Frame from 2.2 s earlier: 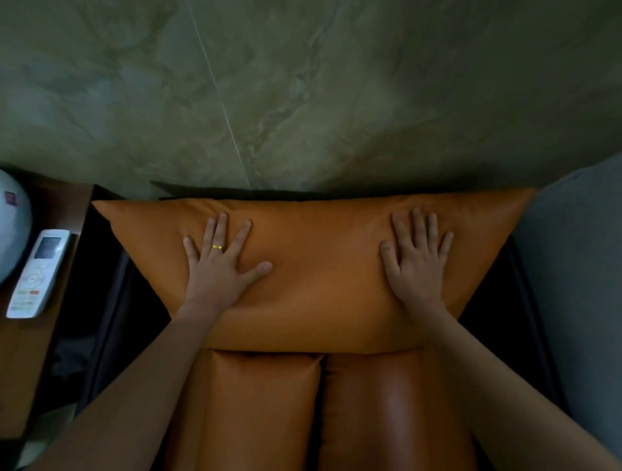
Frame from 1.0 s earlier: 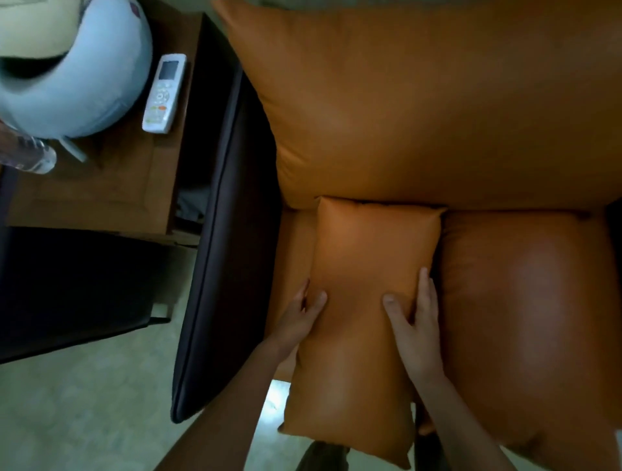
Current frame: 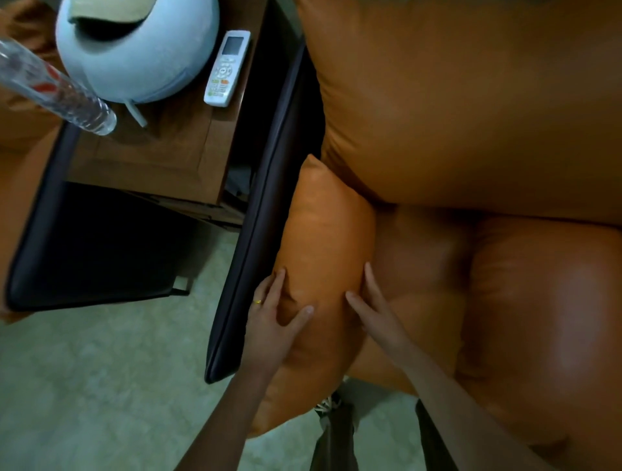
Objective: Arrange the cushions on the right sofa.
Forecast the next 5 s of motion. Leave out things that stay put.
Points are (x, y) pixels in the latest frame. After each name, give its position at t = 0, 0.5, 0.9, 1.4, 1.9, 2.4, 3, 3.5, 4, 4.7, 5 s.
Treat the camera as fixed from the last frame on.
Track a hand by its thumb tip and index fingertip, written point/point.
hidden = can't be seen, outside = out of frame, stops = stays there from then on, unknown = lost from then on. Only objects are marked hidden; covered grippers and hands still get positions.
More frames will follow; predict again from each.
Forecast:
small orange leather cushion: (316, 291) (314, 280) (310, 281) (313, 272) (308, 285) (307, 283) (307, 274) (308, 269) (310, 267) (323, 269) (323, 269)
left hand: (315, 306)/(281, 265) (331, 304)/(289, 264) (303, 335)/(258, 297) (301, 359)/(257, 343) (304, 375)/(240, 399) (330, 341)/(277, 316) (295, 367)/(262, 383) (294, 352)/(250, 385) (290, 333)/(244, 353) (342, 331)/(314, 305) (459, 346)/(457, 304)
right hand: (343, 291)/(366, 259) (308, 268)/(341, 217) (312, 261)/(334, 197) (318, 234)/(318, 175) (318, 246)/(323, 191) (309, 265)/(290, 235) (338, 305)/(340, 250) (326, 270)/(323, 214) (324, 265)/(312, 214) (356, 238)/(356, 204) (526, 316)/(533, 277)

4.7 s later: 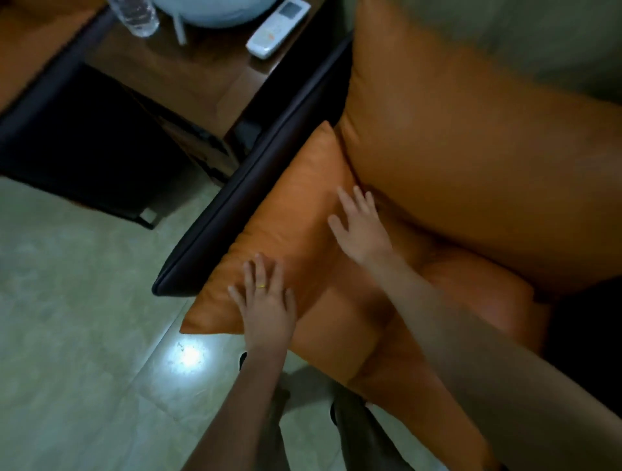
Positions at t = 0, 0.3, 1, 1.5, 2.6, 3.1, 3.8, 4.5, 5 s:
small reddish-orange leather cushion: (452, 340) (452, 340) (451, 348) (445, 351) (515, 390) (502, 380) (555, 431) (554, 425) (558, 415)
left hand: (290, 286)/(275, 257) (380, 324)/(391, 293) (489, 380)/(480, 314) (484, 338)/(467, 276) (494, 326)/(494, 271) (476, 265)/(474, 250) (592, 364)/outside outside outside
right hand: (333, 213)/(342, 187) (439, 319)/(455, 293) (491, 449)/(491, 431) (384, 398)/(442, 383) outside outside outside outside outside

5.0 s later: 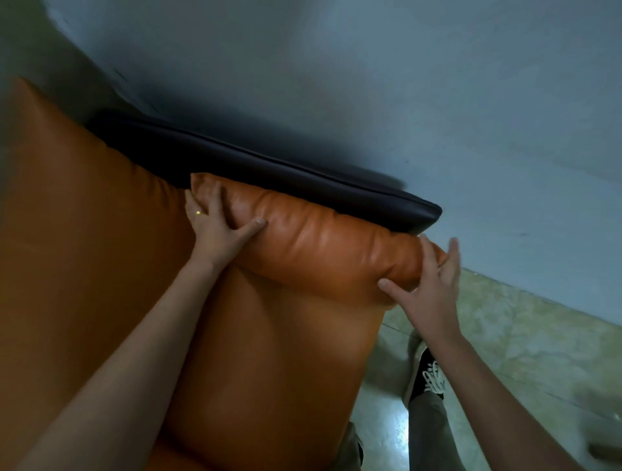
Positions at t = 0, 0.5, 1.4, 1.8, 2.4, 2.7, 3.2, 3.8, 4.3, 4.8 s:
small reddish-orange leather cushion: (319, 243) (323, 244) (312, 245) (303, 243) (308, 242) (308, 245) (309, 245) (313, 238) (338, 217) (338, 217)
left hand: (263, 219)/(217, 181) (297, 254)/(272, 207) (311, 267)/(307, 214) (299, 265)/(295, 213) (286, 227)/(285, 199) (263, 219)/(264, 196) (278, 220)/(273, 191) (248, 221)/(227, 195) (253, 369)/(226, 355) (292, 455)/(258, 455)
right hand: (378, 279)/(419, 237) (330, 280)/(338, 231) (380, 271)/(417, 230) (357, 262)/(405, 225) (305, 250)/(311, 214) (331, 262)/(337, 226) (353, 260)/(357, 230) (370, 290)/(370, 255) (306, 363)/(282, 339) (337, 341)/(326, 312)

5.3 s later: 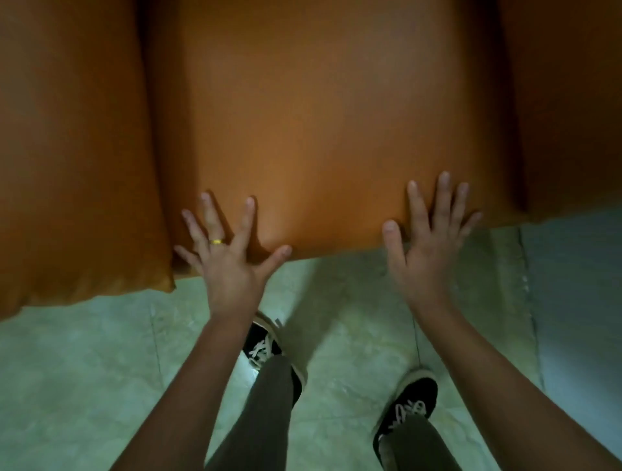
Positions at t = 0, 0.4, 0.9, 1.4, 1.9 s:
left hand: (291, 247)/(250, 197) (292, 230)/(253, 195) (283, 231)/(252, 201) (277, 226)/(250, 200) (273, 222)/(255, 196)
right hand: (390, 220)/(414, 182) (386, 196)/(417, 166) (389, 199)/(417, 169) (390, 202)/(417, 169) (392, 194)/(414, 163)

